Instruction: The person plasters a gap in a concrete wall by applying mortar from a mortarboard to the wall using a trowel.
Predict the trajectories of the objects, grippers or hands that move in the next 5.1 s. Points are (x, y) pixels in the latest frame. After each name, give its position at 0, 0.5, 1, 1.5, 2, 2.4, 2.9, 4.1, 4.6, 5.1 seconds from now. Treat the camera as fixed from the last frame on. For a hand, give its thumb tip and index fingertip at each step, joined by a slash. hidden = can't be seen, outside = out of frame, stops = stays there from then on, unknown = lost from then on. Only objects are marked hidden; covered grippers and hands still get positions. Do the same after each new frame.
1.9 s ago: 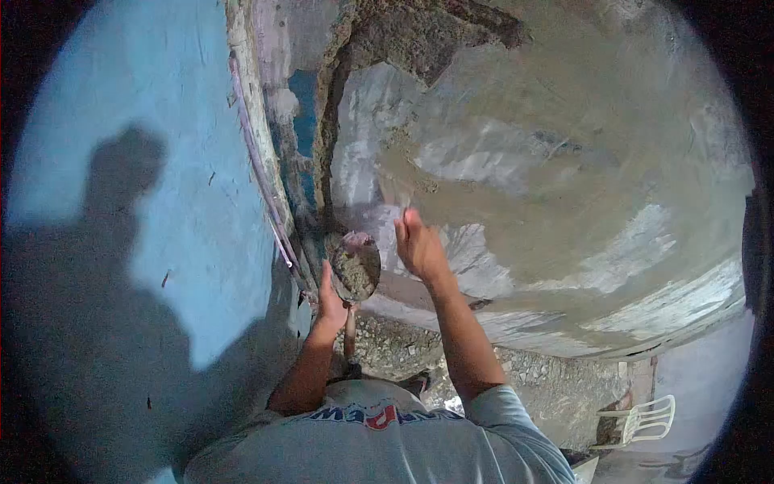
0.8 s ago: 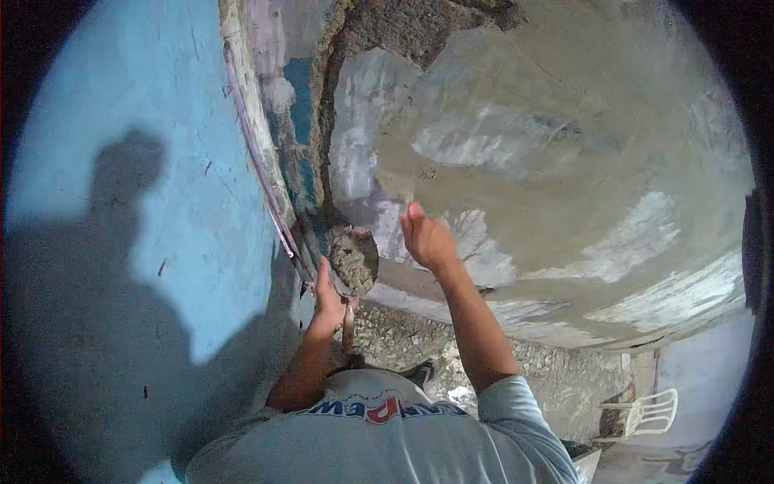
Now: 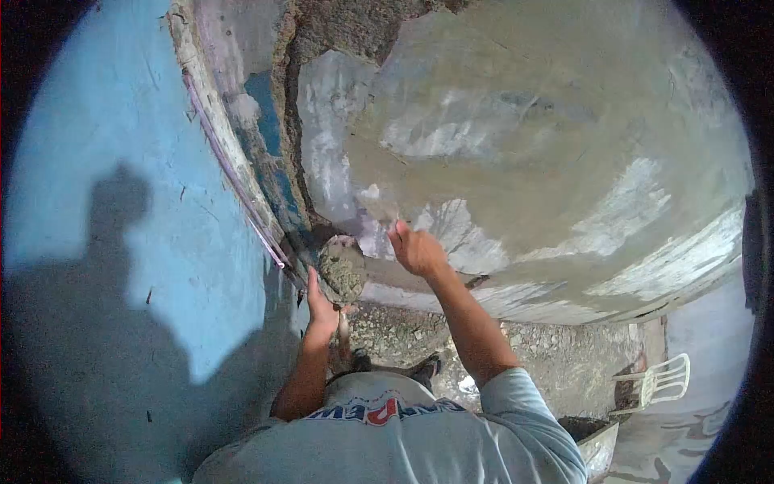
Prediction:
pointed metal trowel: (383, 207) (392, 200) (411, 177) (420, 123) (420, 141) (368, 233) (394, 251) (380, 275) (396, 209) (388, 167)
round mortarboard with wooden handle: (342, 270) (336, 271) (335, 269) (334, 272) (326, 267) (327, 271) (338, 280) (346, 274) (339, 265) (335, 268)
left hand: (309, 266)/(337, 263) (301, 266)/(328, 260) (300, 267)/(328, 263) (300, 272)/(329, 265) (289, 267)/(316, 259) (290, 271)/(314, 260) (297, 277)/(318, 270) (308, 265)/(325, 264) (304, 259)/(329, 256) (302, 266)/(324, 263)
right hand: (392, 232)/(402, 229) (397, 225)/(409, 225) (416, 207)/(425, 207) (415, 154)/(423, 161) (412, 173)/(426, 178) (372, 254)/(380, 248) (407, 271)/(406, 258) (399, 290)/(397, 281) (396, 225)/(401, 216) (396, 197)/(399, 202)

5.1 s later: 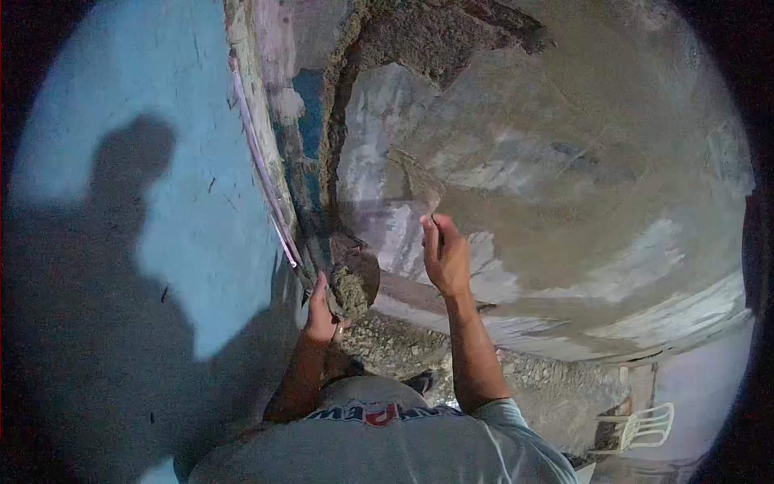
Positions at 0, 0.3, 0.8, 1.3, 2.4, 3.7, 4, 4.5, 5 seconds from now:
pointed metal trowel: (426, 191) (421, 173) (402, 176) (393, 155) (407, 171) (458, 168) (452, 185) (460, 209) (516, 205)
round mortarboard with wooden handle: (353, 281) (346, 283) (351, 286) (337, 290) (345, 298) (341, 304) (349, 299) (361, 303) (357, 305)
left hand: (321, 274)/(342, 273) (314, 281)/(329, 275) (317, 277)/(337, 273) (305, 286)/(332, 285) (309, 291)/(330, 289) (310, 292)/(333, 290) (314, 290)/(336, 286) (330, 289)/(351, 292) (322, 291)/(350, 291)
right hand: (430, 223)/(430, 228) (428, 213)/(417, 215) (398, 206)/(393, 206) (393, 193)/(393, 199) (407, 200)/(410, 208) (454, 202)/(448, 210) (449, 220)/(453, 224) (462, 229)/(465, 239) (512, 230)/(506, 232)

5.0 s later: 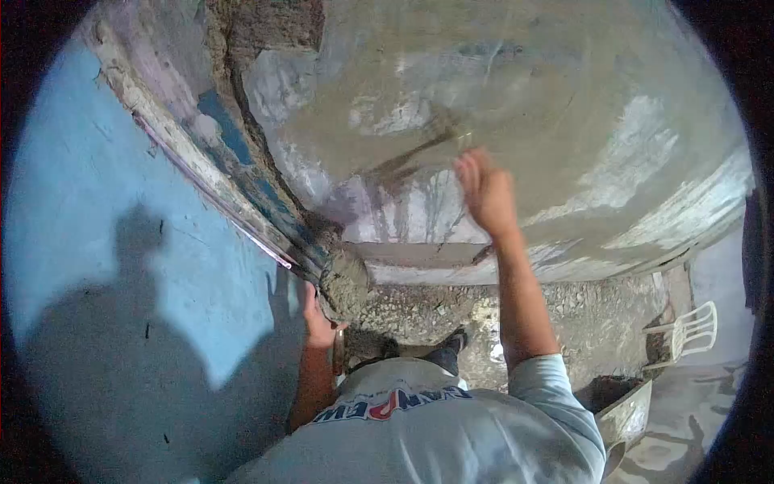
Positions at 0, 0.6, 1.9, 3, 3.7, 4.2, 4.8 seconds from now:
pointed metal trowel: (457, 131) (470, 120) (467, 140) (429, 182) (427, 167) (445, 122) (453, 117)
left hand: (305, 282)/(335, 274) (318, 279)/(344, 272) (311, 285)/(330, 278) (324, 278)/(351, 274) (319, 279)/(341, 276) (314, 283)/(340, 276) (316, 285)/(341, 280)
right hand: (461, 158)/(460, 163) (474, 159)/(475, 169) (473, 175)/(454, 185) (436, 207)/(444, 199) (438, 194)/(440, 193) (457, 163)/(455, 167) (449, 164)/(444, 168)

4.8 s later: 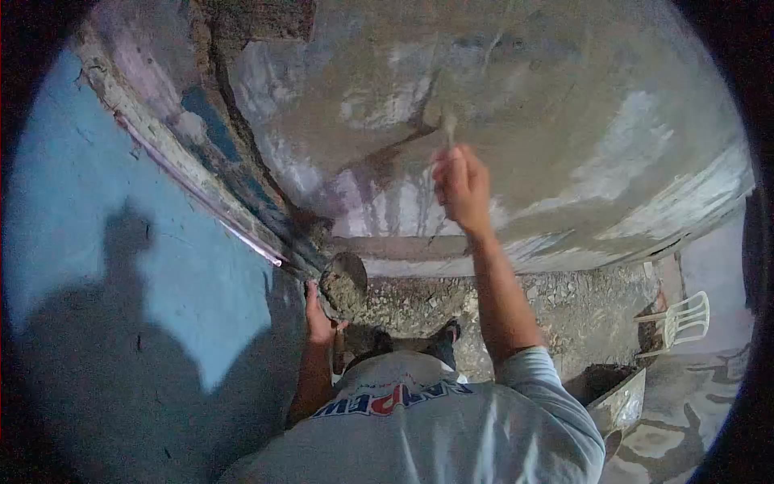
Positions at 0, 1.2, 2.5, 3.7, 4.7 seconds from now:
pointed metal trowel: (446, 109) (499, 163) (409, 140) (439, 269) (408, 311)
round mortarboard with wooden handle: (343, 287) (364, 300) (355, 314) (371, 297) (379, 317)
left hand: (308, 283)/(333, 276) (327, 299)/(353, 289) (322, 316)/(342, 309) (337, 303)/(351, 294) (349, 305)/(349, 301)
right hand: (443, 158)/(437, 162) (497, 190)/(480, 200) (418, 176)/(418, 179) (461, 292)/(454, 277) (436, 318)/(431, 311)

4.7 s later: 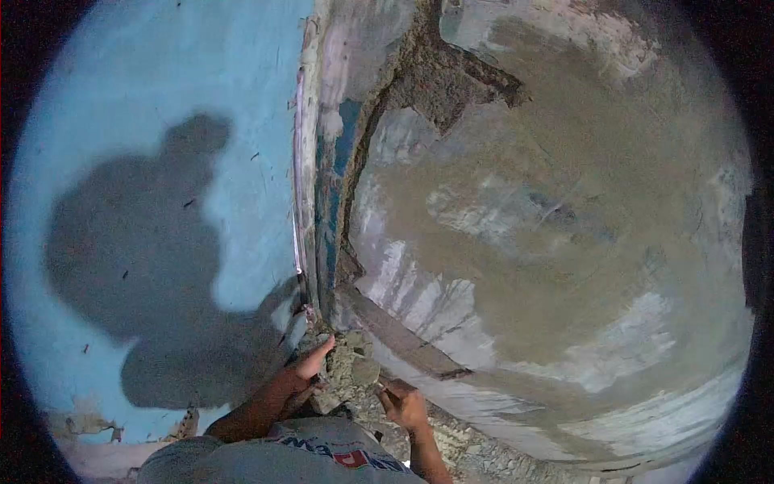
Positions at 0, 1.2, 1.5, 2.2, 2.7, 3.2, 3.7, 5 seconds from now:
pointed metal trowel: (368, 374) (345, 329) (340, 334) (377, 285) (411, 171) (422, 162) (410, 161) (321, 295)
round mortarboard with wooden handle: (342, 363) (328, 318) (325, 332) (343, 269) (349, 261) (343, 274) (332, 279) (312, 249)
left hand: (330, 335)/(330, 335) (306, 312)/(317, 301) (307, 331)/(312, 319) (319, 246)/(343, 262) (320, 239)/(351, 252) (315, 251)/(341, 263) (311, 251)/(336, 266) (303, 255)/(314, 257)
right hand: (384, 394)/(385, 387) (365, 352)/(372, 339) (351, 359)/(355, 350) (379, 315)/(375, 317) (410, 226)/(432, 198) (408, 220)/(430, 190) (400, 212)/(416, 184) (317, 319)/(303, 331)

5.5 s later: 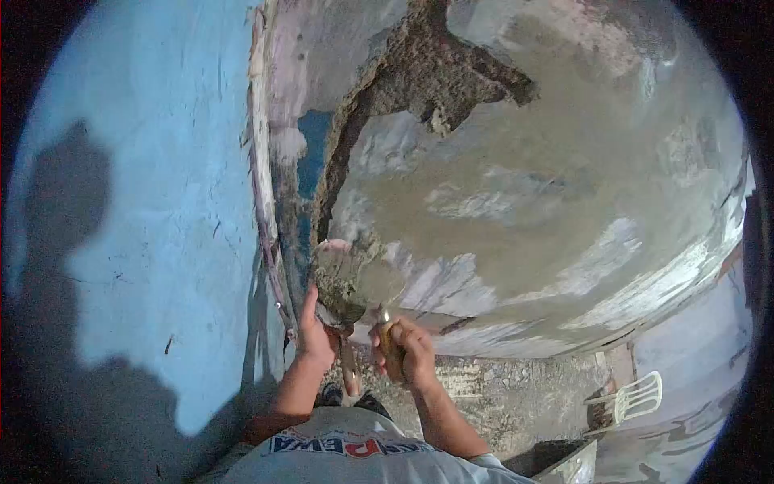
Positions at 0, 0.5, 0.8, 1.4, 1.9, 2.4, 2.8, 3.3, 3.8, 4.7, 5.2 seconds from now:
pointed metal trowel: (380, 288) (437, 126) (435, 140) (435, 183) (429, 161) (440, 165) (431, 157) (445, 161) (470, 160) (448, 153) (434, 154)
round mortarboard with wooden handle: (339, 283) (349, 272) (353, 269) (382, 255) (382, 253) (372, 250) (376, 252) (374, 251) (374, 260) (375, 264) (367, 264)
left hand: (308, 283)/(335, 283) (322, 266)/(350, 265) (327, 262)/(352, 262) (348, 231)/(387, 239) (351, 235)/(384, 246) (339, 230)/(374, 239) (341, 234)/(376, 239) (341, 233)/(374, 238) (341, 241)/(376, 246) (342, 247)/(375, 250) (334, 243)/(368, 246)
right hand: (397, 327)/(381, 325) (440, 195)/(465, 157) (431, 208)/(454, 168) (437, 248)/(452, 211) (439, 217)/(448, 188) (460, 214)/(461, 198) (456, 205)/(460, 199) (459, 213)/(468, 205) (469, 215)/(482, 208) (463, 204)/(472, 201) (446, 201)/(456, 198)

